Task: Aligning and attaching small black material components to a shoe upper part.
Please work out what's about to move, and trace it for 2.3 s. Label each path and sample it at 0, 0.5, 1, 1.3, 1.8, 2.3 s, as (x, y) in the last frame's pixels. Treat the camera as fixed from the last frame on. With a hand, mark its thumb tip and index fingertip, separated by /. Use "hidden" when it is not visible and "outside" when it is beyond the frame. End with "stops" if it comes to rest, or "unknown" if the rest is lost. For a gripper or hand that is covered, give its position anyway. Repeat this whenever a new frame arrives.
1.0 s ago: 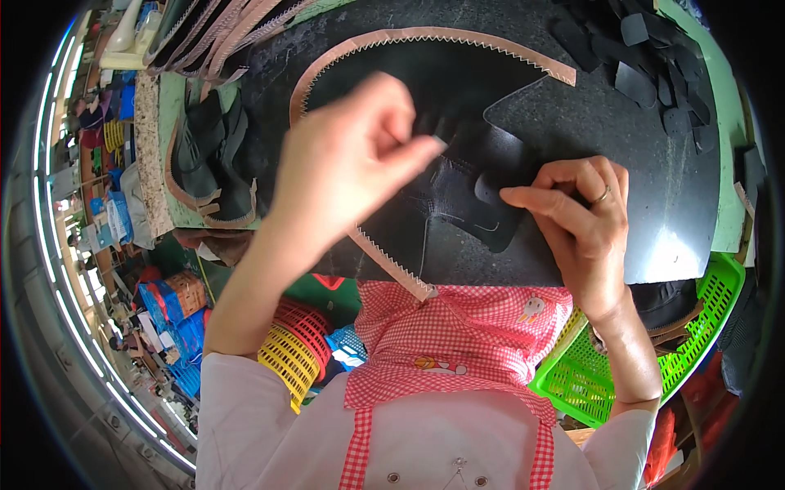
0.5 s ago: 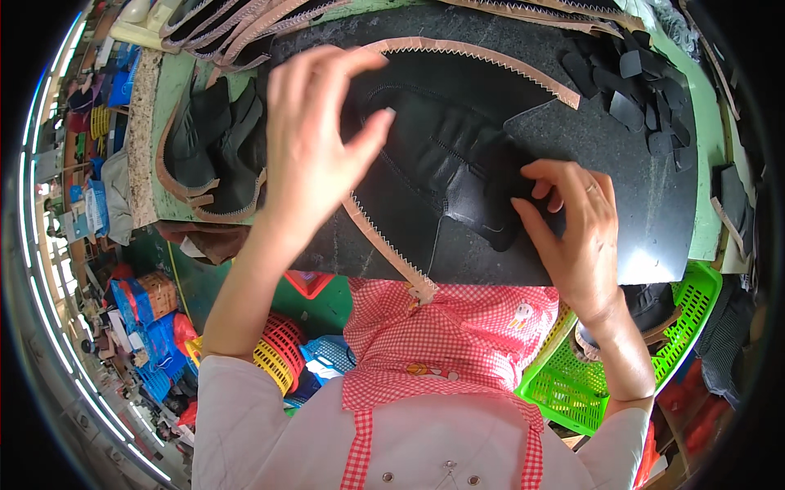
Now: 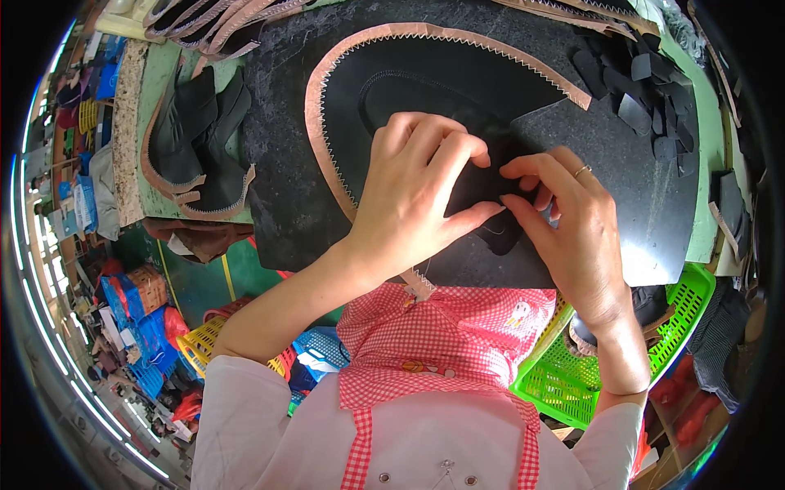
black shoe upper with tan stitched trim: (439, 110) (444, 111) (447, 111) (447, 110) (448, 121) (437, 128)
left hand: (476, 205)/(478, 158) (482, 208)/(480, 150) (492, 214)/(480, 167) (490, 206)/(481, 164) (392, 103)/(386, 48) (372, 101)/(339, 58)
right hand: (515, 204)/(523, 183) (520, 206)/(519, 188) (531, 203)/(541, 184) (528, 213)/(534, 199) (539, 215)/(517, 191) (558, 216)/(550, 207)

